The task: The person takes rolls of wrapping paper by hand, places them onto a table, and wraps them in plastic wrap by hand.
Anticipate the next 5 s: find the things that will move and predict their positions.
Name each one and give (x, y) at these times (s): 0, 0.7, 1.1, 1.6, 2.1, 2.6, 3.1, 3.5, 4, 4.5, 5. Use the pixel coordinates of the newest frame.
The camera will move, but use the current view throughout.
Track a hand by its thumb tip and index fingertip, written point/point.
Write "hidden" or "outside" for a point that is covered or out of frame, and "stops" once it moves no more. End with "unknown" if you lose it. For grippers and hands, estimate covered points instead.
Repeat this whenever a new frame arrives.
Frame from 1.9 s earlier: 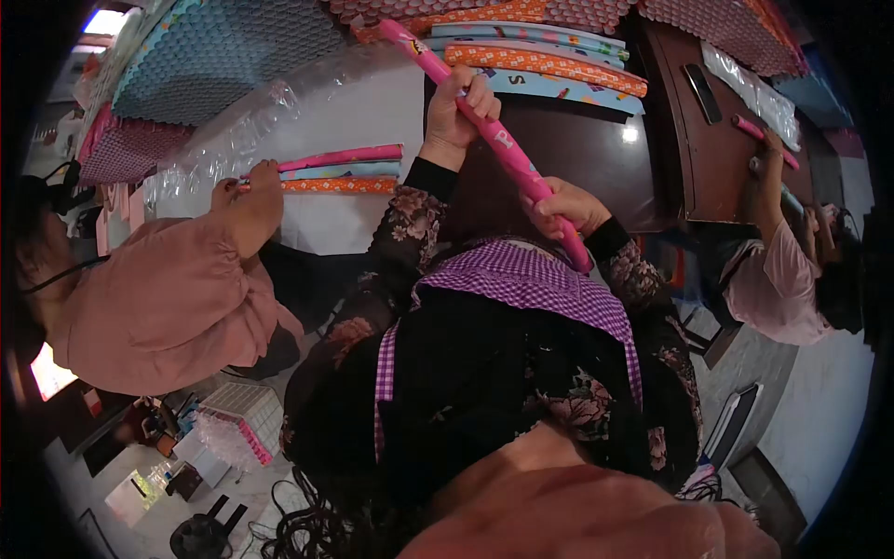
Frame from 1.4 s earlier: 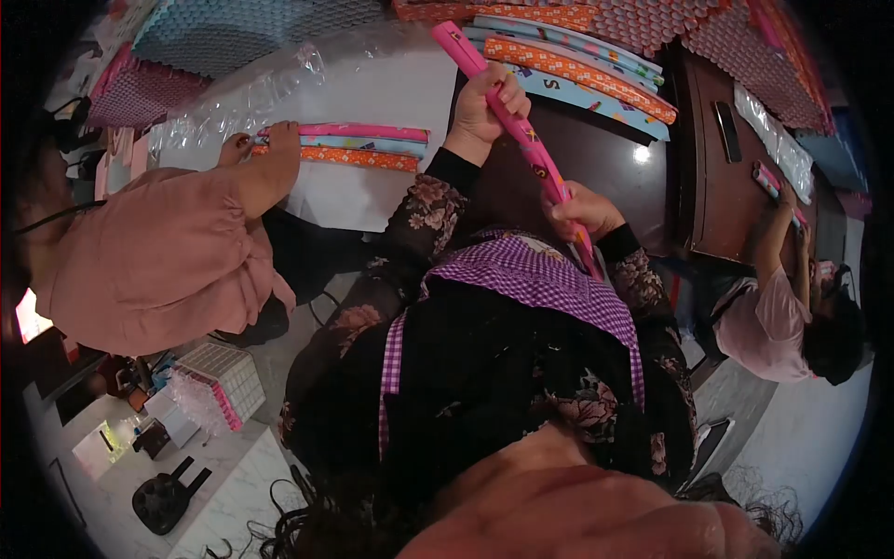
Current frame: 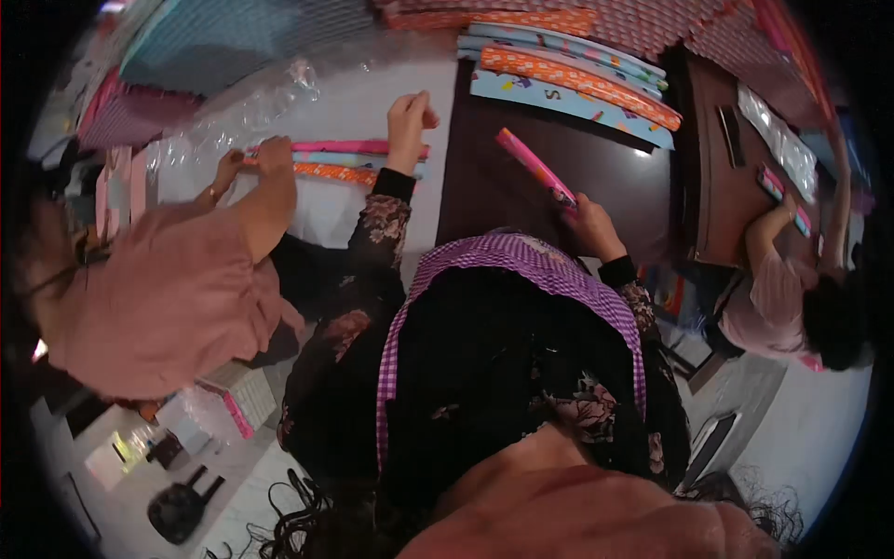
pink wrapping paper roll: (550, 182) (567, 203) (568, 203) (568, 201) (567, 198) (583, 181) (566, 154) (580, 160) (594, 165) (605, 166) (580, 158)
clear plastic sleeve: hidden hidden hidden (361, 75) (359, 68) (458, 147) (490, 136) (494, 147) (504, 152) (516, 144) (496, 142)
left hand: (425, 94)/(429, 105) (416, 47)/(395, 49) (411, 48)/(386, 50) (398, 51)/(385, 50) (386, 44)/(383, 44) (520, 153)/(519, 159) (537, 140)/(541, 142) (559, 156)/(562, 147) (553, 161)/(560, 161) (559, 163)/(560, 165) (555, 164)/(547, 165)
right hand: (566, 215)/(577, 206) (572, 223)/(582, 216) (570, 223)/(583, 218) (569, 222)/(583, 217) (570, 220)/(582, 220) (575, 198)/(585, 195) (546, 156)/(554, 155) (560, 152)/(560, 148) (577, 159)/(573, 156) (581, 158)/(582, 157) (557, 157)/(563, 157)

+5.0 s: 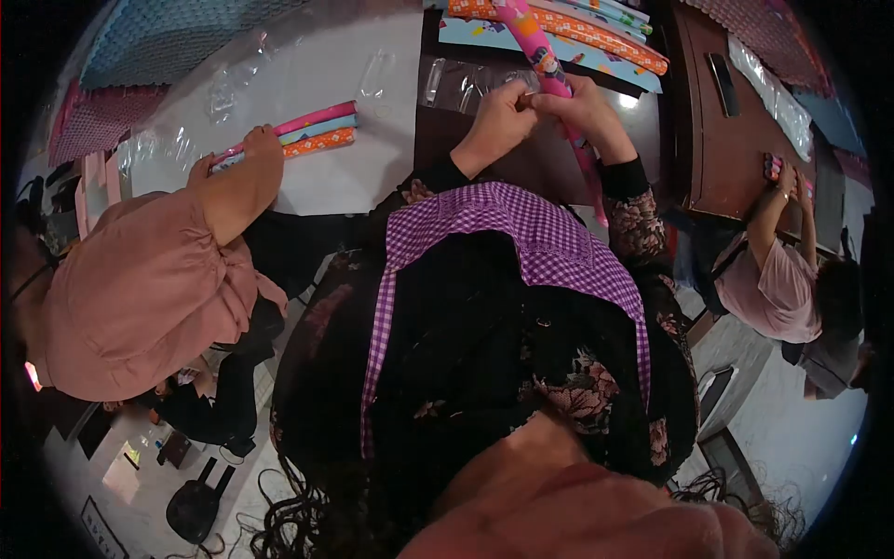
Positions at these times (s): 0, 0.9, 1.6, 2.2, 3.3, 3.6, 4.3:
pink wrapping paper roll: (566, 101) (592, 113) (571, 137) (571, 141) (562, 152) (563, 153) (556, 155)
clear plastic sleeve: (472, 89) (502, 92) (460, 67) stops
left hand: (539, 109)/(529, 110) (478, 107)/(468, 76) (393, 40)/(377, 22) (504, 138)/(489, 116) (500, 151)/(488, 134) stops
right hand: (540, 101)/(547, 100) (584, 124)/(585, 123) (583, 153)/(591, 151) (573, 138)/(573, 131) (558, 104)/(559, 98) (570, 67)/(567, 56) (558, 56)/(557, 39)

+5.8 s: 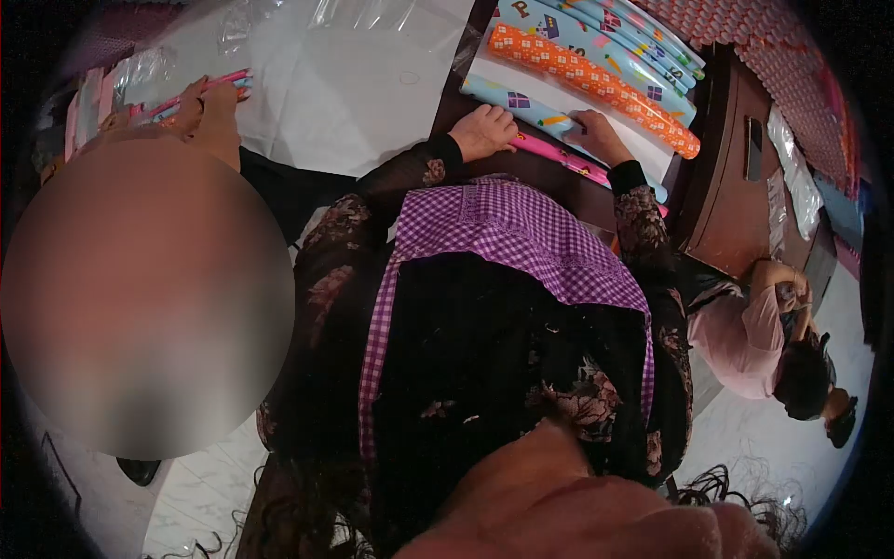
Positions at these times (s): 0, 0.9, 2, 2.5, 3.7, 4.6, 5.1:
pink wrapping paper roll: (576, 165) (585, 249) (624, 270) stops
light blue patterned wrapping paper sheet: (562, 126) (565, 129) (577, 165) (577, 178) (579, 179) (571, 150) (599, 144)
orange patterned wrapping paper roll: (598, 84) (598, 84) (609, 95) (622, 37) (653, 2) (663, 34) (663, 34)
curled light blue wrapping paper sheets: (603, 46) (603, 46) (603, 46) (621, 13) (612, 17) stops
left hand: (511, 150)/(506, 129) (569, 241)/(576, 229) (564, 75)/(570, 69) (572, 6)/outside outside (478, 86)/(487, 88) (524, 66)/(541, 65)
right hand: (567, 138)/(569, 120) (564, 146)/(561, 120) (564, 157)/(568, 152) (564, 173)/(567, 165) (566, 174)/(567, 163) (578, 170)/(583, 151) (597, 157)/(614, 136)

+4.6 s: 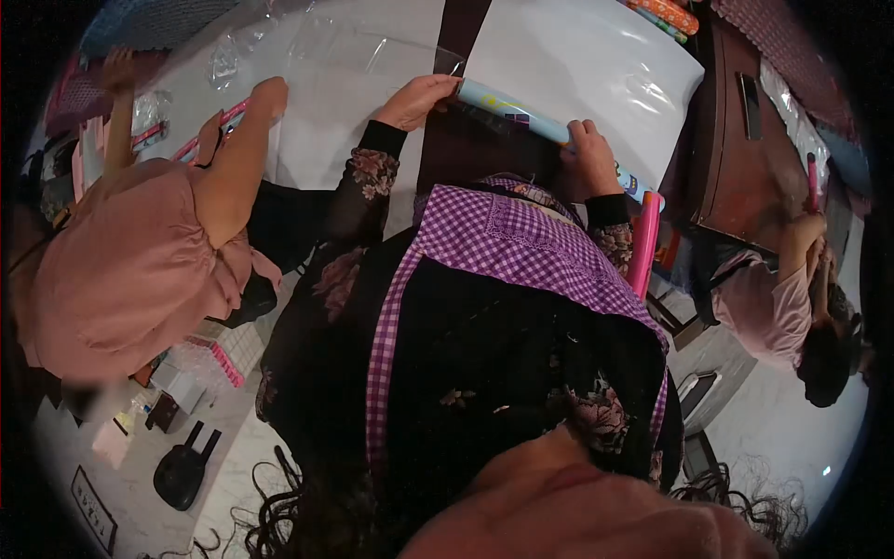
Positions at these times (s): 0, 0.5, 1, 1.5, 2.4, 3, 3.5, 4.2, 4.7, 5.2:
light blue patterned wrapping paper sheet: (556, 131) (577, 119) (583, 123) (591, 120) (597, 130) (584, 133) (589, 133) (590, 137) (600, 120) (615, 117)
left hand: (452, 83)/(463, 84) (482, 54)/(498, 50) (521, 65)/(548, 67) (496, 54)/(525, 51) (500, 42)/(541, 51) (513, 40)/(549, 53) (546, 41)/(584, 63) (550, 45)/(573, 60) (579, 42)/(596, 53) (581, 36)/(607, 51)
right hand: (569, 151)/(570, 131) (582, 134)/(595, 109) (587, 123)/(581, 89) (574, 116)/(576, 85) (600, 117)/(602, 85) (609, 164)/(604, 136) (604, 153)/(587, 125) (606, 140)/(590, 112) (604, 133)/(618, 103) (605, 119)/(636, 99)

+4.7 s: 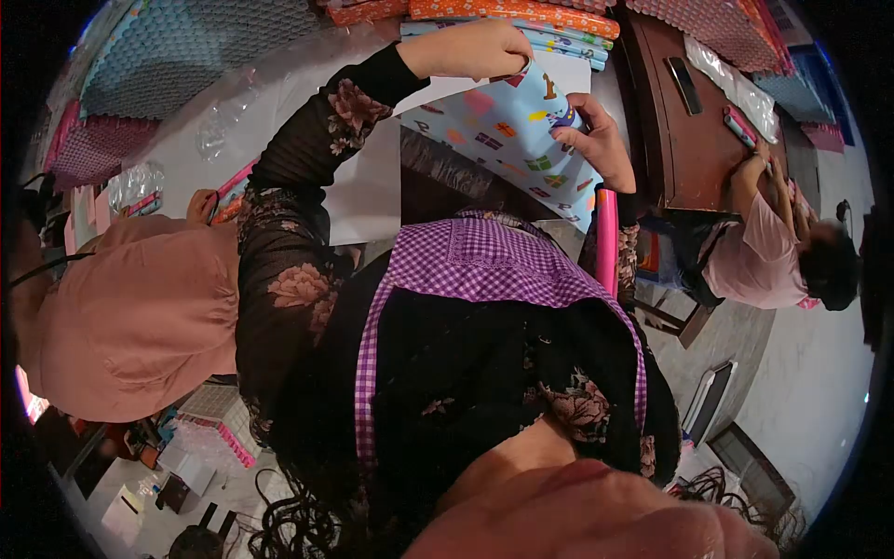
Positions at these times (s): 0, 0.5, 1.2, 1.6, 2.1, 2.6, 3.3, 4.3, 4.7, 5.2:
light blue patterned wrapping paper sheet: (548, 123) (559, 118) (550, 120) (555, 120) (570, 111) (583, 110) (522, 140) (528, 134) (513, 129) (521, 134)
left hand: (516, 62)/(531, 69) (516, 58)/(539, 66) (516, 55)/(538, 65) (498, 56)/(509, 48) (534, 91)/(526, 54) (564, 96)/(558, 59) (434, 94)/(446, 71) (479, 128)/(481, 105) (484, 138)/(478, 112) (498, 149)/(481, 125)
right hand: (554, 134)/(560, 107) (553, 124)/(574, 100) (546, 132)/(558, 103) (547, 126)/(562, 99) (555, 124)/(573, 97) (557, 116)/(584, 92) (528, 162)/(532, 152) (545, 158)/(561, 145) (542, 158)/(557, 147) (539, 155)/(549, 135)

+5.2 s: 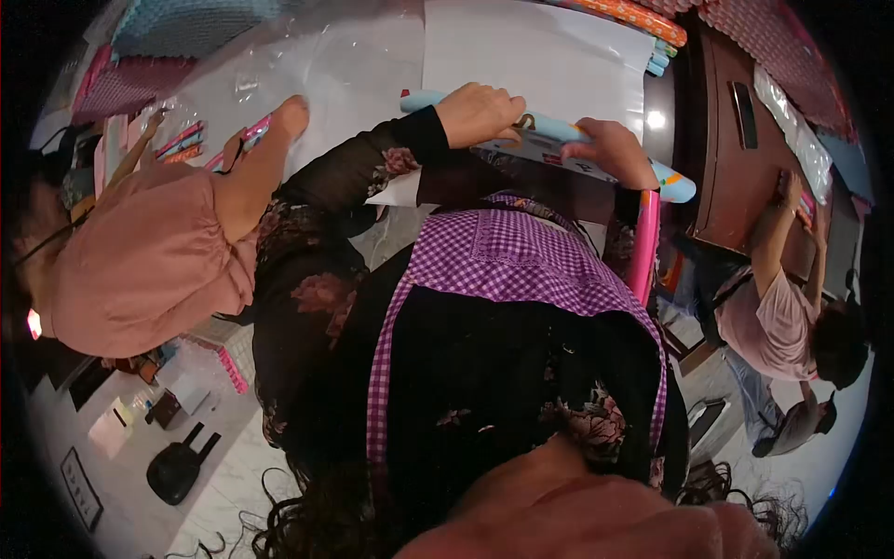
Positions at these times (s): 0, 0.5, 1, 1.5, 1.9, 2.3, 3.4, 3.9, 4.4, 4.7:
light blue patterned wrapping paper sheet: (548, 129) (548, 142) (542, 155) (540, 151) (537, 144) (536, 143) (536, 150) (520, 148) (534, 147) (537, 147)
left hand: (519, 140)/(505, 112) (515, 152)/(502, 132) (507, 164)/(498, 146) (493, 156)/(487, 138) (502, 142)/(493, 115) (495, 150)/(487, 126) (495, 156)/(484, 132) (486, 162)/(477, 138) (487, 154)/(482, 132) (498, 154)/(490, 129)
right hand: (562, 155)/(579, 135) (547, 160)/(566, 141) (538, 173)/(554, 147) (547, 171)/(562, 150) (563, 170)/(577, 154) (554, 168)/(572, 148) (543, 172)/(560, 154) (532, 169)/(550, 152) (535, 162)/(553, 144) (543, 169)/(562, 157)

